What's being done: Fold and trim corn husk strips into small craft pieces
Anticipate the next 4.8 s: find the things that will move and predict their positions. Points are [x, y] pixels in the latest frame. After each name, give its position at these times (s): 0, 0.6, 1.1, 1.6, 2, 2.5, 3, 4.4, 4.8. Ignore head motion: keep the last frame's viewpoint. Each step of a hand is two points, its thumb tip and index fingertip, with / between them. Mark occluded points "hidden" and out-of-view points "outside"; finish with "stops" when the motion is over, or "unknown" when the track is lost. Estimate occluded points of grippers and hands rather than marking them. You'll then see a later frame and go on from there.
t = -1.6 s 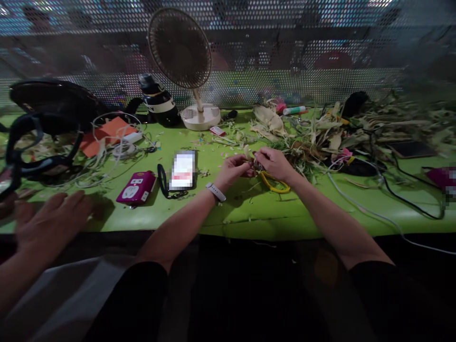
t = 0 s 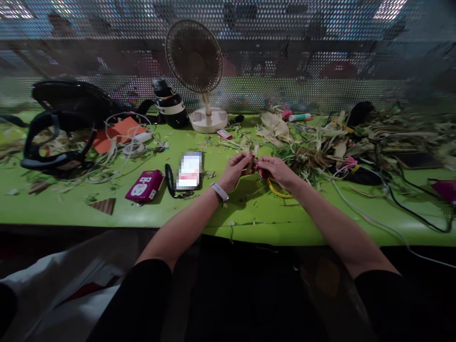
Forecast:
small folded corn husk piece: [254, 160] [258, 165] [260, 164] [261, 168] [261, 167] [262, 162] [262, 161] [260, 160] [255, 157]
left hand: [255, 156]/[253, 160] [265, 165]/[261, 170] [262, 164]/[259, 162] [265, 172]/[261, 172] [265, 173]/[260, 173] [260, 163]/[258, 162] [256, 164]/[255, 158] [264, 165]/[257, 169] [257, 163]/[255, 162]
right hand: [254, 164]/[257, 169] [256, 157]/[267, 170] [260, 153]/[266, 166] [258, 163]/[267, 170] [257, 161]/[267, 169] [267, 149]/[269, 164] [260, 154]/[265, 165] [264, 151]/[267, 158] [259, 156]/[261, 162]

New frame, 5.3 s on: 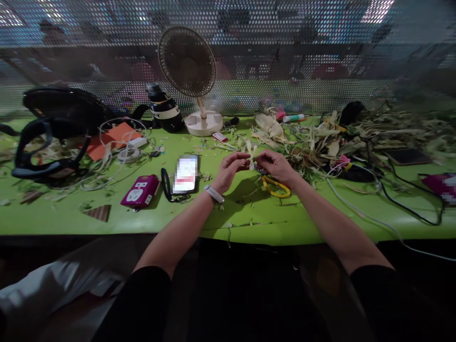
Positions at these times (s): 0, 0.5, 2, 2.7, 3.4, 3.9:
small folded corn husk piece: [252, 160] [248, 160] [251, 160] [252, 158] [265, 156] [272, 146]
left hand: [248, 158]/[249, 157] [252, 157]/[247, 164] [256, 165]/[248, 157] [253, 164]/[251, 160] [219, 180]/[226, 184] [252, 128]/[251, 135]
right hand: [253, 161]/[256, 163] [249, 167]/[252, 171] [253, 160]/[257, 162] [256, 156]/[261, 158] [256, 154]/[261, 157] [266, 145]/[268, 150]

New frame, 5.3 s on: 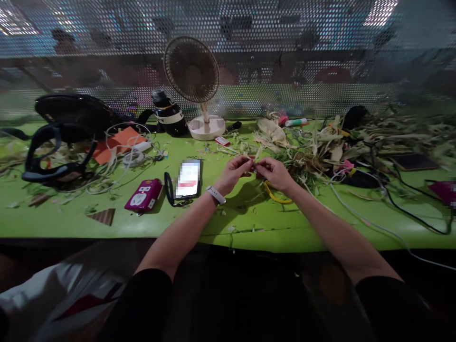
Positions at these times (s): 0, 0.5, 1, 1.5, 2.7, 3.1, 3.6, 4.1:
small folded corn husk piece: [255, 161] [258, 173] [259, 182] [263, 185] [251, 160] [251, 159] [255, 162] [254, 162]
left hand: [256, 163]/[254, 162] [261, 170]/[258, 171] [265, 181]/[262, 181] [266, 184]/[263, 185] [253, 159]/[253, 159] [256, 161]/[252, 160] [256, 162]/[253, 162] [252, 158]/[252, 160]
right hand: [252, 169]/[255, 170] [257, 162]/[263, 174] [253, 170]/[264, 177] [257, 167]/[265, 177] [253, 167]/[267, 178] [250, 167]/[254, 177] [268, 154]/[272, 166] [253, 166]/[258, 175]

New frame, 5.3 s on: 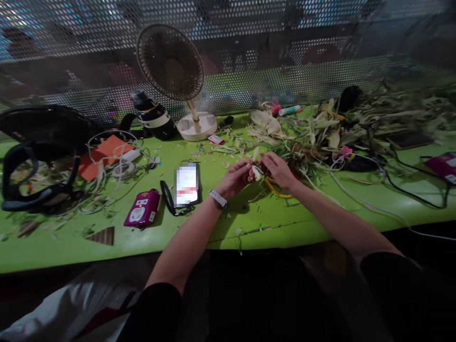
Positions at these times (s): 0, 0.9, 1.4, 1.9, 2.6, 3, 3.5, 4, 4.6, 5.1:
small folded corn husk piece: [256, 165] [251, 159] [251, 159] [245, 159] [246, 161] [250, 168] [245, 167] [247, 159] [252, 161] [259, 166]
left hand: [253, 163]/[254, 163] [247, 161]/[249, 160] [253, 164]/[249, 161] [246, 156]/[243, 156] [248, 161]/[246, 161] [244, 169]/[247, 167] [244, 165]/[245, 167] [243, 159]/[245, 158] [250, 162]/[251, 154] [260, 171]/[251, 163]
right hand: [262, 153]/[264, 163] [254, 160]/[255, 169] [251, 168]/[253, 172] [249, 184]/[257, 187] [277, 145]/[280, 150] [262, 145]/[265, 148] [269, 137]/[269, 140] [256, 154]/[260, 161] [262, 167]/[260, 167] [259, 165]/[261, 164]

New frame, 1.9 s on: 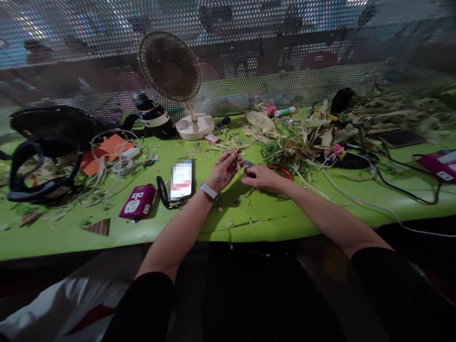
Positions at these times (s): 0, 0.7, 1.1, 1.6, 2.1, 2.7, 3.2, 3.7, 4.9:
small folded corn husk piece: [238, 156] [239, 159] [244, 165] [239, 164] [240, 156] [244, 158] [251, 162] [255, 167] [256, 169]
left hand: [239, 153]/[237, 153] [242, 158]/[240, 158] [239, 166]/[242, 164] [238, 162]/[239, 164] [236, 156]/[239, 155] [242, 158]/[244, 151] [251, 166]/[244, 159] [254, 173]/[249, 168] [257, 174]/[258, 171]
right hand: [242, 180]/[249, 183] [271, 143]/[273, 148] [257, 143]/[259, 146] [263, 136]/[264, 139] [248, 150]/[253, 158] [254, 163]/[253, 164] [249, 160]/[253, 160] [251, 154]/[255, 158] [250, 150]/[260, 157]

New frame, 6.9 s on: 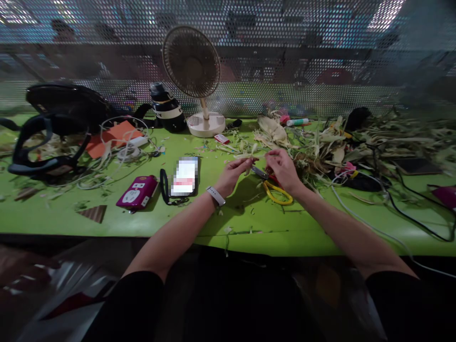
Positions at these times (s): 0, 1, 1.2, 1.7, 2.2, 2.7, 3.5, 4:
small folded corn husk piece: [251, 159] [250, 159] [251, 159] [252, 164] [254, 162] [255, 160] [255, 167] [251, 166]
left hand: [253, 161]/[254, 160] [254, 163]/[252, 162] [254, 162]/[252, 162] [255, 163]/[252, 166] [257, 168]/[251, 163] stops
right hand: [263, 155]/[267, 160] [249, 171]/[250, 170] [253, 170]/[251, 173] [258, 171]/[253, 169] [255, 170]/[254, 174] [254, 164]/[257, 171] [257, 166]/[259, 171] [254, 172]/[255, 171]

